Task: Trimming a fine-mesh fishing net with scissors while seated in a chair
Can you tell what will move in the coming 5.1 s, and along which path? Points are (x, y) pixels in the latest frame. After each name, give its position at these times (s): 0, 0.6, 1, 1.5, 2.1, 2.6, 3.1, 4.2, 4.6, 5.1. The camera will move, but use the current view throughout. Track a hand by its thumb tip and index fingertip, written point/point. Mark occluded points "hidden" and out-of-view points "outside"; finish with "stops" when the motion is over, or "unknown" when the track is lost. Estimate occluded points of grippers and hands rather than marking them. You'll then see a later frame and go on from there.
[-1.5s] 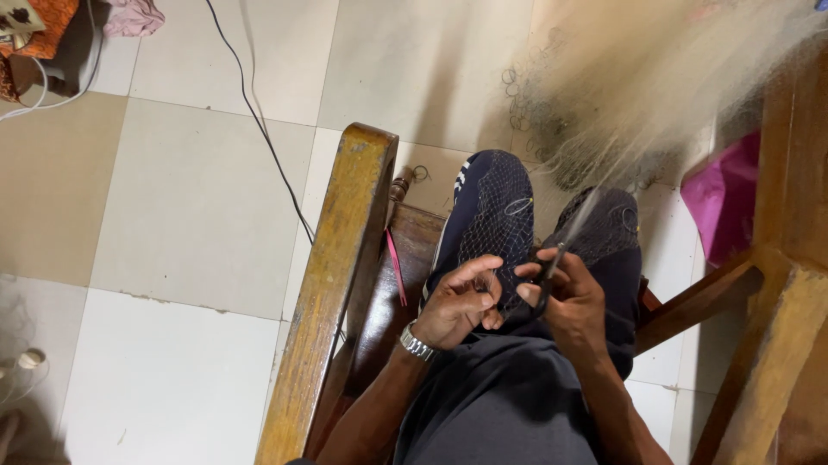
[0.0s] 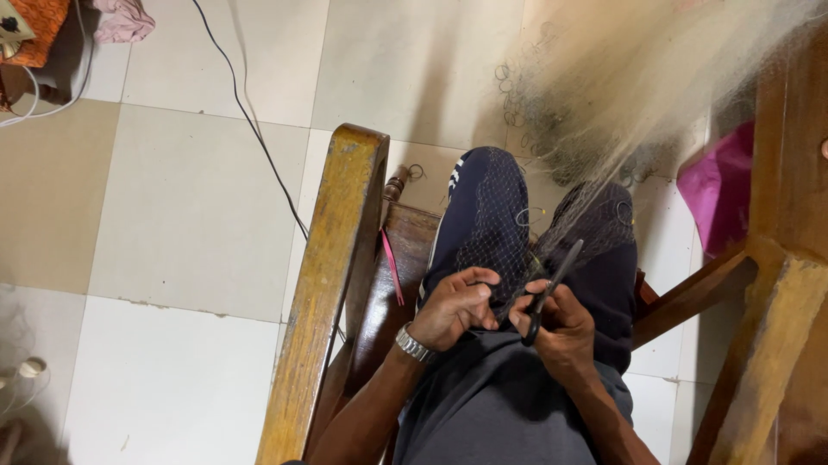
black-handled scissors: (550, 288) (561, 286) (563, 267) (560, 275) (557, 273) (566, 270) (558, 271) (565, 271) (564, 271) (570, 263)
left hand: (490, 291)/(499, 280) (511, 302)/(512, 305) (519, 312)/(519, 306) (512, 316)/(515, 309) (512, 315)/(514, 308) (510, 313)/(513, 306) (512, 314)/(515, 307) stops
right hand: (512, 316)/(528, 290) (519, 319)/(534, 293) (521, 301)/(541, 273) (519, 315)/(536, 285) (520, 310)/(536, 279) (527, 307)/(543, 278) (520, 308)/(537, 279) (522, 308)/(539, 280) (524, 308)/(540, 278) (524, 298)/(543, 270)

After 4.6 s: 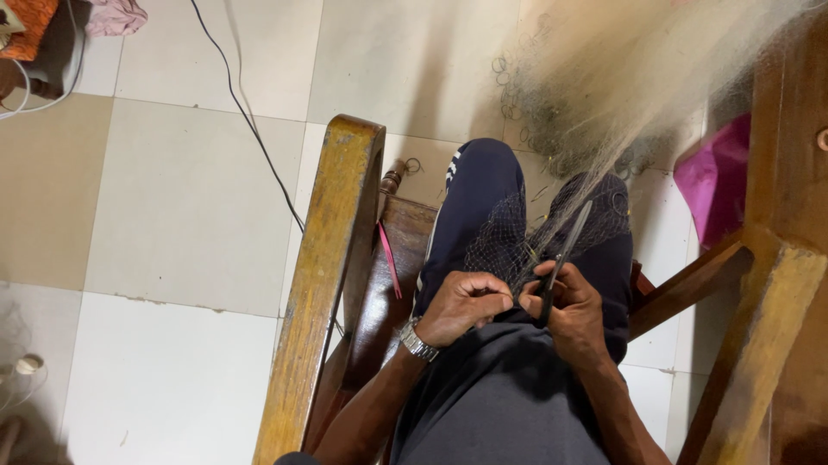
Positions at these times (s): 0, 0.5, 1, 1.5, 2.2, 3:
black-handled scissors: (560, 261) (566, 252) (571, 255) (580, 255) (580, 249) (574, 238)
right hand: (520, 297)/(537, 268) (521, 288)/(540, 259) (527, 292)/(546, 264) (533, 290)/(552, 263) (535, 285)/(555, 258) (533, 276)/(549, 252)

